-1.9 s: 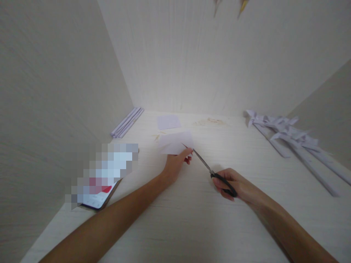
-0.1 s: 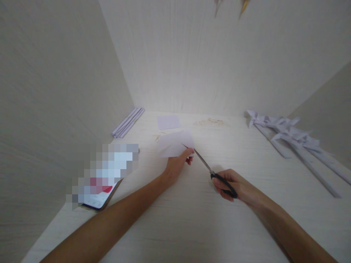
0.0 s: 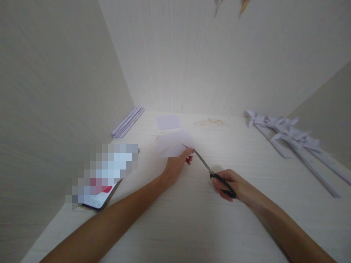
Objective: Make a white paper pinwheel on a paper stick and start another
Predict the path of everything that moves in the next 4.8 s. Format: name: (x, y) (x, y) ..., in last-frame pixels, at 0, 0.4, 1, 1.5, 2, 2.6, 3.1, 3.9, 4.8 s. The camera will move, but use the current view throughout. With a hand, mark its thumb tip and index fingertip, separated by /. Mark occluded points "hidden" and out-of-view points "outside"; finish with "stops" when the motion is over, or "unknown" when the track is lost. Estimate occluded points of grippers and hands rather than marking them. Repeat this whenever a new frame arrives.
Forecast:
white paper square with diagonal cuts: (175, 144) (175, 144) (175, 144) (175, 145) (192, 151) (192, 151) (196, 150) (206, 145) (196, 143)
black-handled scissors: (215, 175) (214, 175) (213, 175) (217, 168) (228, 157) (228, 159) (230, 157) (248, 153) (226, 158)
left hand: (192, 148)/(192, 154) (192, 148)/(193, 153) (192, 147)/(192, 153) (192, 148)/(193, 152) (207, 163)/(206, 171) (206, 165)/(203, 172) (208, 164)/(207, 168) (201, 153)/(201, 162) (205, 159)/(198, 164)
right hand: (210, 180)/(221, 194) (209, 179)/(221, 193) (209, 180)/(222, 190) (209, 173)/(219, 184) (209, 166)/(212, 162) (208, 168)/(212, 162) (210, 166)/(214, 160) (225, 155)/(229, 152) (208, 166)/(212, 166)

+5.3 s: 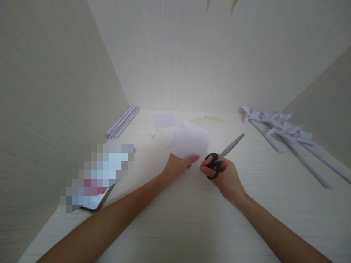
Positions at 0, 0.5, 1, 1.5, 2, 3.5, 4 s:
white paper square with diagonal cuts: (189, 142) (191, 141) (192, 142) (192, 143) (192, 146) (172, 137) (172, 139)
black-handled scissors: (220, 157) (219, 158) (220, 158) (221, 157) (222, 156) (207, 171) (207, 173)
left hand: (199, 155)/(193, 159) (199, 156)/(194, 160) (200, 158)/(194, 163) (201, 159)/(195, 162) (202, 160)/(196, 163) (185, 144)/(184, 145) (186, 145)/(186, 146)
right hand: (200, 168)/(206, 164) (198, 170)/(206, 166) (199, 169)/(207, 164) (199, 167)/(208, 165) (200, 167)/(209, 166) (204, 176)/(213, 188) (202, 178)/(212, 189)

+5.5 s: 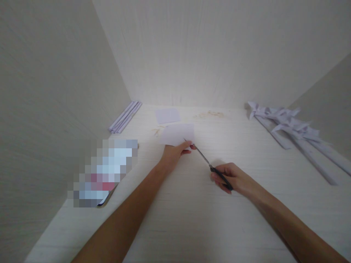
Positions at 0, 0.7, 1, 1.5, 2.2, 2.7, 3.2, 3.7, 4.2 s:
white paper square with diagonal cuts: (178, 135) (176, 136) (175, 136) (176, 137) (180, 135) (196, 142) (198, 143) (206, 139) (202, 145)
black-handled scissors: (213, 169) (213, 168) (212, 168) (212, 168) (221, 154) (230, 149) (230, 150) (246, 145) (246, 146)
left hand: (192, 142)/(191, 141) (191, 141)/(191, 141) (191, 141)/(191, 141) (191, 140)/(191, 141) (195, 142)/(197, 145) (209, 155)/(207, 162) (201, 147)/(199, 145) (202, 150)/(200, 151) (206, 157)/(204, 147)
right hand: (208, 174)/(221, 185) (208, 174)/(219, 185) (208, 174)/(219, 185) (207, 173)/(220, 185) (214, 160)/(219, 173) (211, 160)/(215, 159) (211, 159)/(217, 158) (223, 150)/(229, 151) (222, 150)/(228, 152)

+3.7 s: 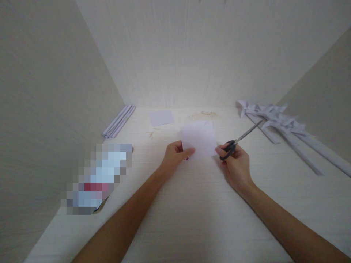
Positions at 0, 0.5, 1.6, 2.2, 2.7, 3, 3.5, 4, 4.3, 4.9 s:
white paper square with diagonal cuts: (199, 139) (196, 144) (192, 140) (190, 140) (193, 141) (192, 142) (192, 144) (178, 136) (169, 136) (170, 137)
black-handled scissors: (236, 142) (236, 143) (220, 148) (222, 150) (224, 150) (223, 150) (223, 149) (218, 145) (208, 159) (205, 168)
left hand: (195, 150)/(193, 150) (200, 155)/(197, 147) (203, 151)/(198, 155) (202, 150)/(196, 156) (203, 154)/(198, 155) (203, 154)/(199, 156) (202, 153)/(198, 157) (189, 143)/(190, 148) (181, 138)/(183, 140) (182, 138)/(184, 140)
right hand: (216, 148)/(221, 149) (214, 148)/(220, 149) (202, 158)/(209, 158) (201, 164)/(209, 159) (202, 160)/(211, 159) (202, 159)/(210, 158) (202, 159)/(211, 159) (206, 153)/(207, 156) (203, 164)/(204, 173) (199, 172)/(209, 185)

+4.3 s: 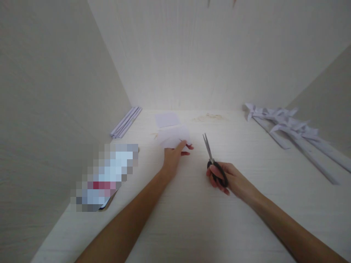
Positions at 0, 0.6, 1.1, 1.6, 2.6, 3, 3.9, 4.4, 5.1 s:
black-handled scissors: (213, 162) (209, 172) (209, 172) (209, 171) (209, 171) (208, 171) (208, 171) (208, 170) (212, 157)
right hand: (208, 168)/(209, 177) (204, 176)/(213, 190) (204, 175)/(213, 189) (204, 176)/(214, 189) (204, 175)/(214, 189) (203, 175)/(214, 189) (202, 175)/(214, 188) (202, 174)/(214, 187) (208, 165)/(206, 169)

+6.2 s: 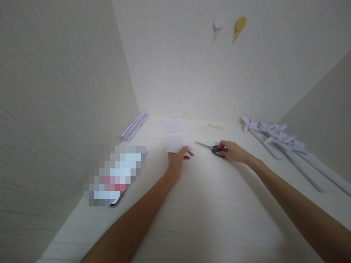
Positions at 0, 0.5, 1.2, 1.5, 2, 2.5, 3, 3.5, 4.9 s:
white paper square with diagonal cuts: (177, 144) (178, 144) (206, 157) (205, 158) (202, 155) (202, 155) (202, 155) (204, 156) (211, 150)
black-handled scissors: (213, 148) (210, 148) (223, 151) stops
left hand: (188, 147)/(188, 147) (189, 147)/(190, 148) (213, 170)/(212, 174) (215, 170)/(214, 176) (211, 164)/(212, 173) (210, 164)/(211, 172) (211, 165)/(211, 172) (212, 168)/(210, 177) (203, 154)/(198, 160)
right hand: (219, 152)/(218, 151) (218, 152)/(217, 151) (219, 162)/(217, 175) (217, 164)/(216, 177) (213, 175)/(216, 174) (213, 176)/(216, 174) (215, 173)/(217, 174) (211, 173)/(217, 178) (218, 164)/(220, 167)

